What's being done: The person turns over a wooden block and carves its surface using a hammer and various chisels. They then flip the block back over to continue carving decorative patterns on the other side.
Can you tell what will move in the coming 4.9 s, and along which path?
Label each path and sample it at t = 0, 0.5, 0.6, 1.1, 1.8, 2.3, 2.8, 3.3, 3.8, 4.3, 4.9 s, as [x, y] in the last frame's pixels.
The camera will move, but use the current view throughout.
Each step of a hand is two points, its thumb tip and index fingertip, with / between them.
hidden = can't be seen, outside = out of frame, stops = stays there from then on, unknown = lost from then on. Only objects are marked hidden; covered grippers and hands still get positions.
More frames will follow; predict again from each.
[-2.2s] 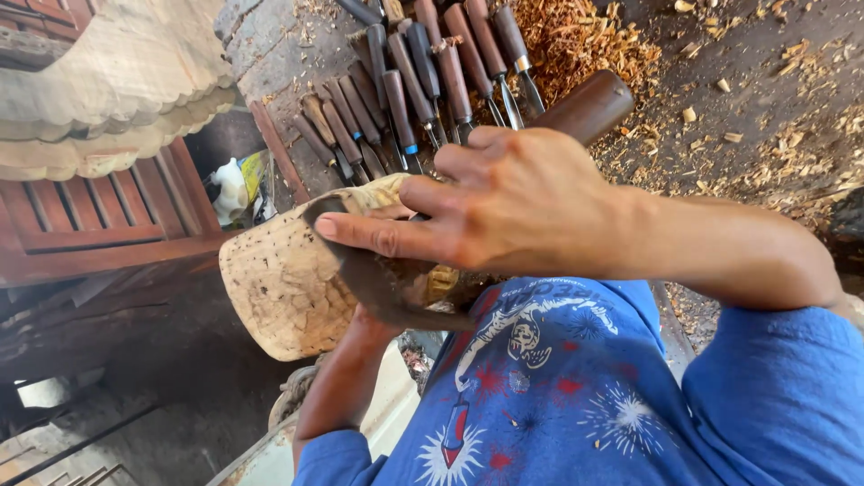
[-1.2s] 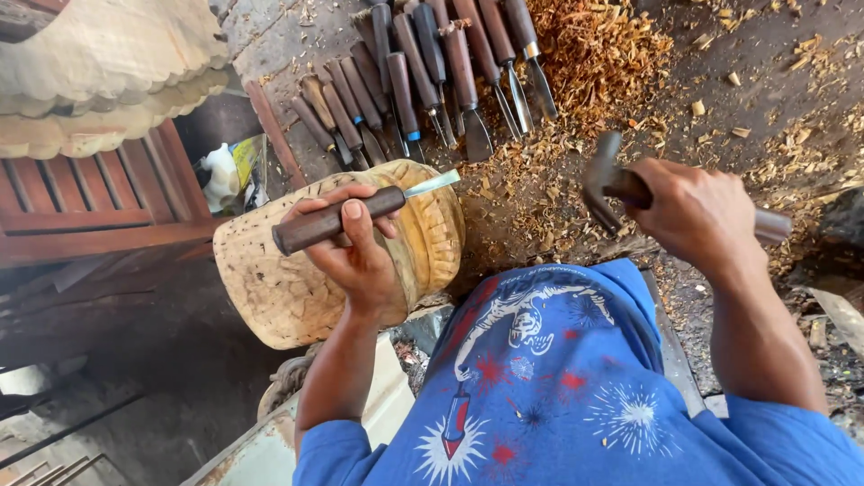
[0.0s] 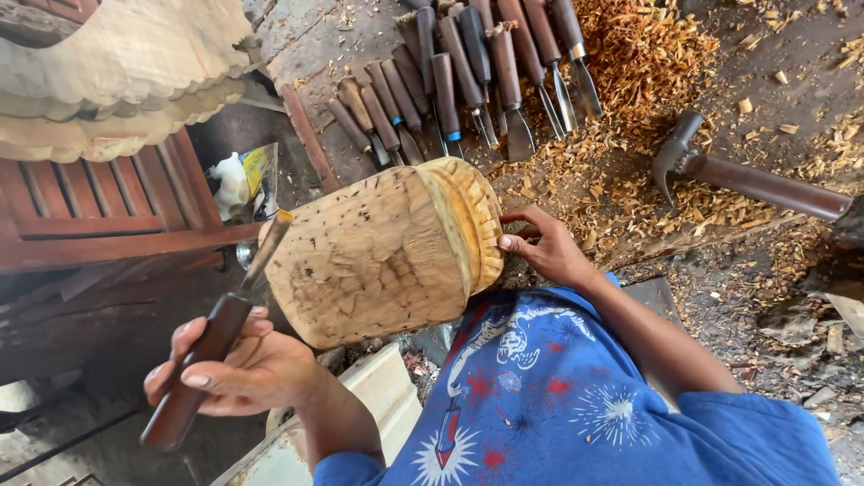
carved wooden block: [382, 254] [366, 264] [364, 265] [364, 258] [366, 275] [366, 275] [380, 285] [374, 279] [382, 286] [383, 298] [386, 339]
chisel with dark wooden handle: [223, 328] [174, 379] [123, 393] [231, 268] [181, 196] [246, 139] [253, 278] [267, 303] [283, 237] [277, 260] [285, 338]
left hand: [187, 370]/[167, 358] [124, 397]/[90, 406] [137, 352]/[96, 363] [248, 272]/[233, 269] [213, 205]/[177, 193] [276, 161]/[235, 139] [270, 296]/[279, 290] [288, 310]/[301, 309] [297, 258]/[310, 251] [297, 277]/[310, 270] [295, 333]/[316, 329]
right hand: [500, 243]/[500, 218] [506, 239]/[507, 211] [506, 238]/[508, 211] [493, 239]/[493, 199] [506, 163]/[504, 144] [446, 136]/[428, 114] [497, 212]/[477, 185] [442, 177]/[424, 173] [507, 216]/[507, 200] [515, 233]/[508, 203] [529, 256]/[500, 201]

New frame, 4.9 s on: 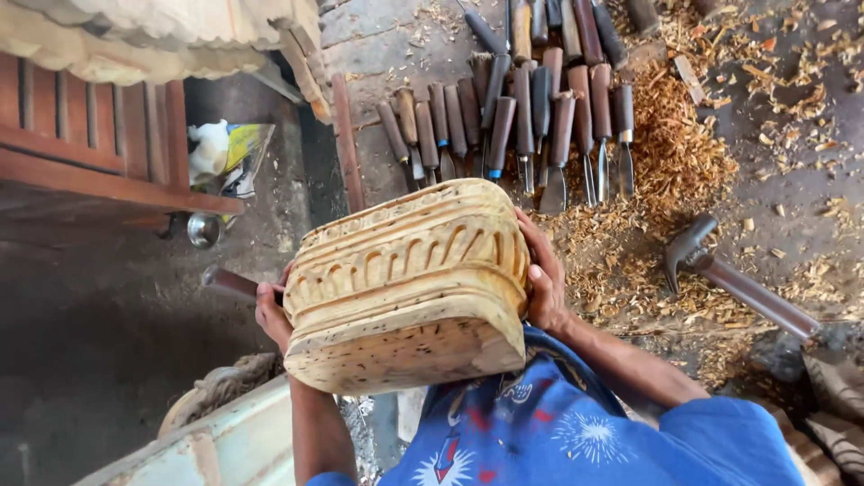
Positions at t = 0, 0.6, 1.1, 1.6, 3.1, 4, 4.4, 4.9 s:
carved wooden block: [405, 286] [415, 291] [418, 265] [477, 311] stops
claw hammer with wooden handle: [733, 281] [733, 281] [733, 281] [733, 281] [437, 319] [396, 317] [386, 319] [420, 313]
chisel with dark wooden handle: [250, 289] [253, 333] [233, 276] [386, 268] [382, 312] hidden hidden hidden
left hand: [263, 286]/[283, 291] [260, 316]/[281, 310] [240, 255]/[250, 262] [421, 280]/[412, 261] [485, 306]/[478, 296] [487, 317]/[489, 308] stops
right hand: [531, 262]/[513, 215] [546, 257]/[526, 217] [549, 244]/[536, 217] [624, 255]/[628, 237] [378, 315]/[299, 297] [336, 318]/[260, 320] [382, 330]/[356, 318] [386, 332]/[367, 323]

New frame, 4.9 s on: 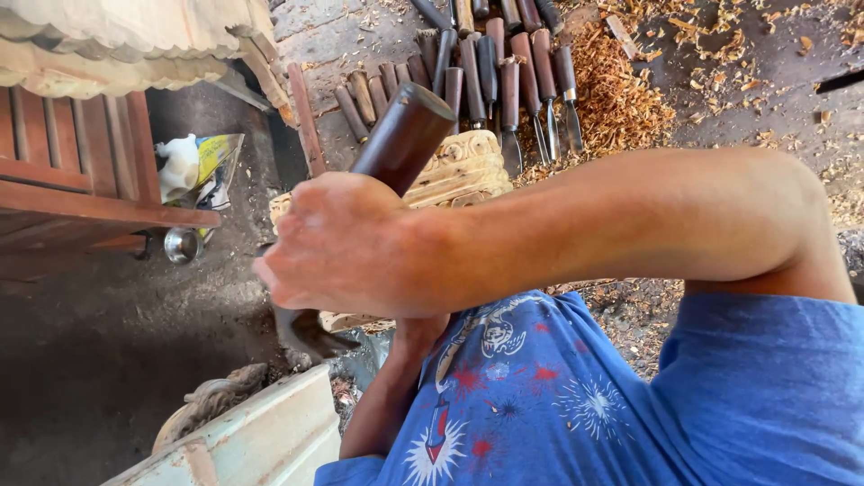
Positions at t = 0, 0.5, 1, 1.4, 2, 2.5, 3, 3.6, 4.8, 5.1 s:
claw hammer with wooden handle: [354, 216] [299, 233] [330, 224] [314, 229] [357, 205] [359, 228] [323, 243] [314, 237] [301, 247] [322, 232]
left hand: [443, 262]/[444, 252] [443, 262]/[443, 252] [441, 263]/[442, 253] [441, 264]/[440, 252] [439, 263]/[438, 251] [439, 263]/[437, 251] [437, 264]/[435, 250] [435, 263]/[432, 249] [429, 263]/[426, 248] [428, 262]/[424, 246]
right hand: [328, 254]/[308, 246] [290, 251]/[255, 244] [280, 266]/[237, 253] [256, 265]/[199, 255] [335, 240]/[286, 217] [288, 272]/[227, 261] [263, 289]/[180, 289] [250, 278]/[171, 275] [236, 296]/[143, 294] [289, 281]/[236, 274]

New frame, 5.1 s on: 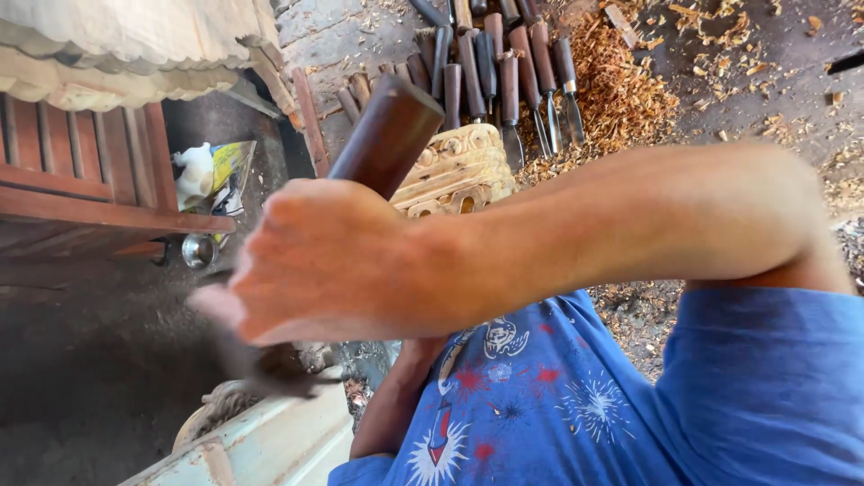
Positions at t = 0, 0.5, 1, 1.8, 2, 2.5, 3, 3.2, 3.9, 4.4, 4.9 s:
claw hammer with wooden handle: [324, 236] [373, 229] [373, 227] [394, 224] [371, 254] [409, 232] [419, 228] [437, 225] [373, 258] [390, 251] [417, 234]
chisel with dark wooden handle: hidden [439, 239] [445, 238] [455, 235] hidden hidden hidden hidden [461, 238] [459, 241] hidden
left hand: [433, 261]/[429, 246] [433, 258]/[428, 243] [431, 259]/[425, 242] [428, 256]/[422, 239] [429, 256]/[423, 238] [430, 256]/[423, 238] [426, 254]/[420, 235] [426, 254]/[418, 235] [419, 254]/[411, 235] stops
right hand: [296, 286]/[245, 282] [368, 274]/[335, 266] [311, 281]/[226, 272] [348, 263]/[254, 251] [346, 271]/[255, 257] [359, 276]/[259, 273] [365, 282]/[274, 268] [411, 299]/[320, 239] [357, 314]/[297, 297] [362, 350]/[269, 295] [389, 263]/[310, 245]

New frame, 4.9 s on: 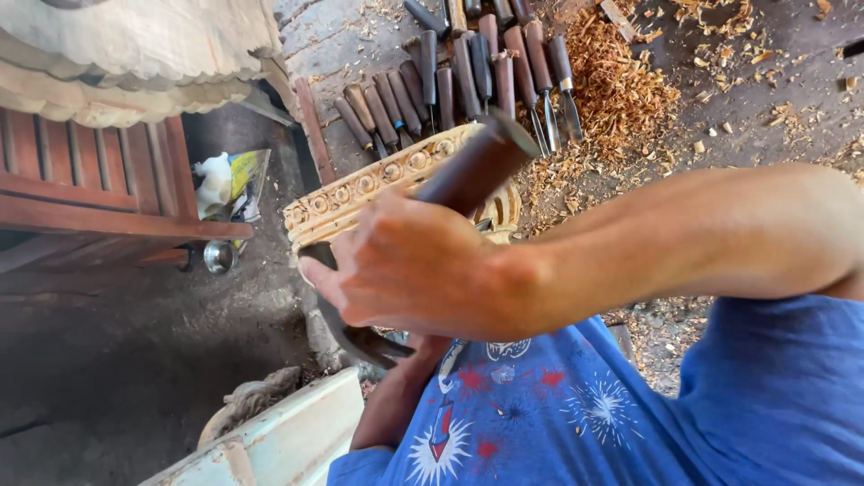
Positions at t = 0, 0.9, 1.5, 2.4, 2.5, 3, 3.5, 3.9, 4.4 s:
claw hammer with wooden handle: [412, 236] [412, 221] [356, 258] [452, 192] [513, 172] [604, 212] [638, 222] [661, 210] hidden
chisel with dark wooden handle: hidden hidden hidden [322, 285] [276, 305] [517, 274] [336, 232] [336, 256] [388, 230]
left hand: [421, 251]/[411, 231] [419, 243]/[406, 221] [412, 244]/[399, 221] [363, 269]/[352, 257] [323, 278]/[306, 271] [509, 289]/[499, 252] [362, 234]/[350, 216] [368, 245]/[355, 237] [412, 225]/[409, 220]
right hand: [385, 266]/[306, 250] [362, 290]/[276, 260] [310, 332]/[218, 323] [432, 220]/[431, 196] [474, 191]/[492, 178] [562, 216]/[596, 217] [609, 223]/[626, 208] [620, 221]/[641, 191] [497, 177]/[502, 134]

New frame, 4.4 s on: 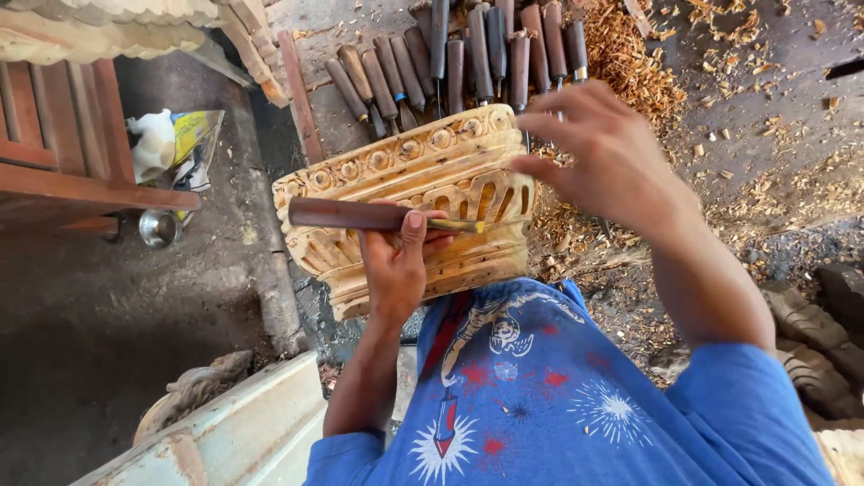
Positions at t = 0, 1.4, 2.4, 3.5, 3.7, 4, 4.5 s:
left hand: [412, 215]/[407, 209] [437, 240]/[420, 229] [437, 244]/[420, 234] [424, 258]/[427, 251] [428, 259]/[431, 255] [438, 260]/[440, 257] [446, 268]/[441, 260]
right hand: [511, 173]/[518, 128] [146, 331]/[236, 272] [194, 342]/[291, 281] [225, 379]/[291, 299] [178, 370]/[274, 294] [148, 394]/[263, 302] [225, 405]/[285, 316]

